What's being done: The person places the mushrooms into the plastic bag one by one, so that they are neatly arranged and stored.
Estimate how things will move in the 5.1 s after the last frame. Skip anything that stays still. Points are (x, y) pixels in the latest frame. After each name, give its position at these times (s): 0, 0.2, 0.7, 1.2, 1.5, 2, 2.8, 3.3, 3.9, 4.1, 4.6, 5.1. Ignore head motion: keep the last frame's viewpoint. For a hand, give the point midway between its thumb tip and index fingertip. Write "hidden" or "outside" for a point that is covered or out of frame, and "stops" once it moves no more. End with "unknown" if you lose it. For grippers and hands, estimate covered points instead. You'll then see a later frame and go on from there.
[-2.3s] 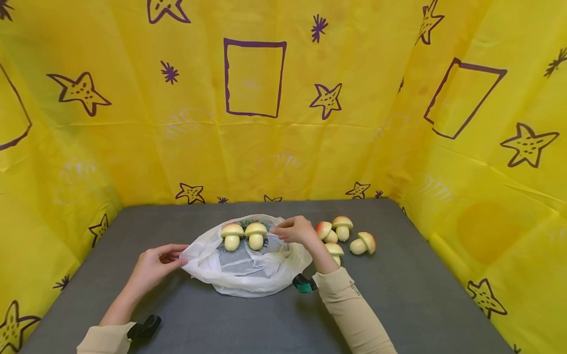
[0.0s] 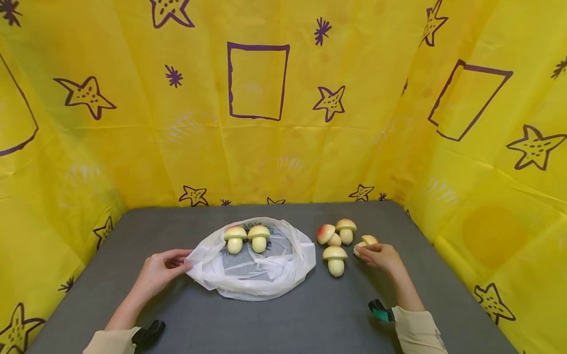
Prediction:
cream toy mushroom with reddish cap: (366, 245) (366, 245) (362, 240) (361, 239) (362, 239) (363, 238) (363, 239) (366, 240) (369, 240) (369, 241) (368, 238) (363, 233)
right hand: (358, 251) (361, 254) (368, 253) (365, 251) (364, 248) (364, 246) (364, 246) (366, 249) (371, 250) (371, 250) (369, 248) (364, 242)

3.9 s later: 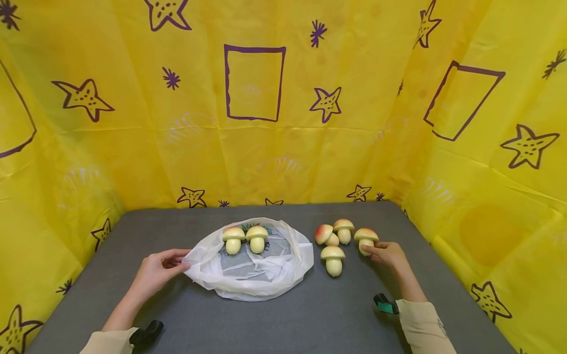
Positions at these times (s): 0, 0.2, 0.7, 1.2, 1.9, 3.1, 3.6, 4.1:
cream toy mushroom with reddish cap: (366, 240) (366, 240) (365, 237) (361, 233) (352, 226) (335, 219) (327, 216) (315, 214)
right hand: (368, 249) (368, 249) (366, 247) (361, 242) (352, 233) (335, 226) (326, 223) (314, 222)

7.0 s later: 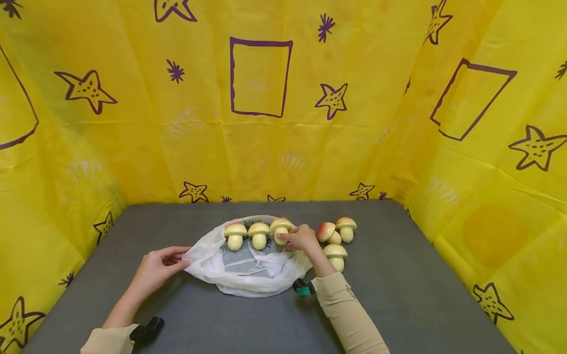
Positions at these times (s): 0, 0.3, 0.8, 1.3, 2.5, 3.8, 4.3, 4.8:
right hand: (277, 240) (277, 243) (278, 244) (279, 245) (284, 239) (316, 236) (331, 238) (344, 244)

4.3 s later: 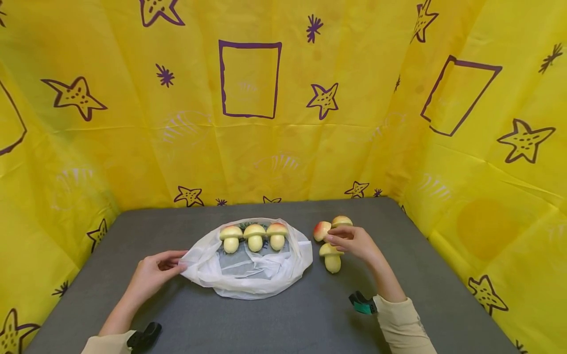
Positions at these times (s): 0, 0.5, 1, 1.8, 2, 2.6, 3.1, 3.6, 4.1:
right hand: (326, 237) (339, 243) (345, 253) (336, 264) (334, 263) (332, 264) (331, 264) (331, 265) (329, 260)

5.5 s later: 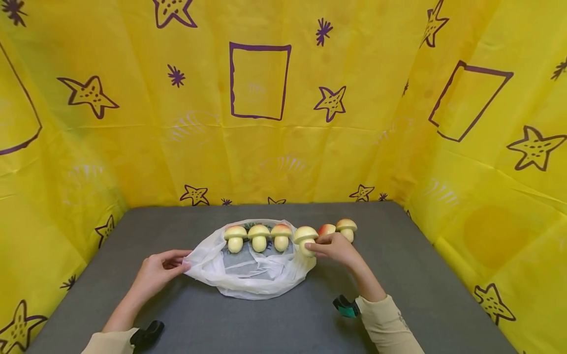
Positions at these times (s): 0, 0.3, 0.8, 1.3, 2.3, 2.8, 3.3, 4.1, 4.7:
cream toy mushroom with pale cap: (306, 240) (300, 238) (292, 238) (281, 238) (259, 243) (252, 249) (244, 249) (239, 253) (235, 262)
right hand: (307, 249) (301, 247) (293, 246) (281, 246) (259, 251) (249, 257) (243, 258) (237, 264) (232, 272)

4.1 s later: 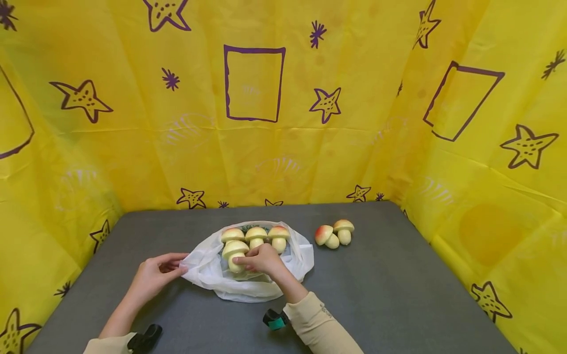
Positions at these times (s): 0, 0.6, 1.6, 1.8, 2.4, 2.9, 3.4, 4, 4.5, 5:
cream toy mushroom with pale cap: (236, 256) (232, 265) stops
right hand: (234, 267) (229, 275) (230, 281) (232, 280) (240, 264) (266, 241) (288, 231) (311, 225) (325, 223) (339, 224)

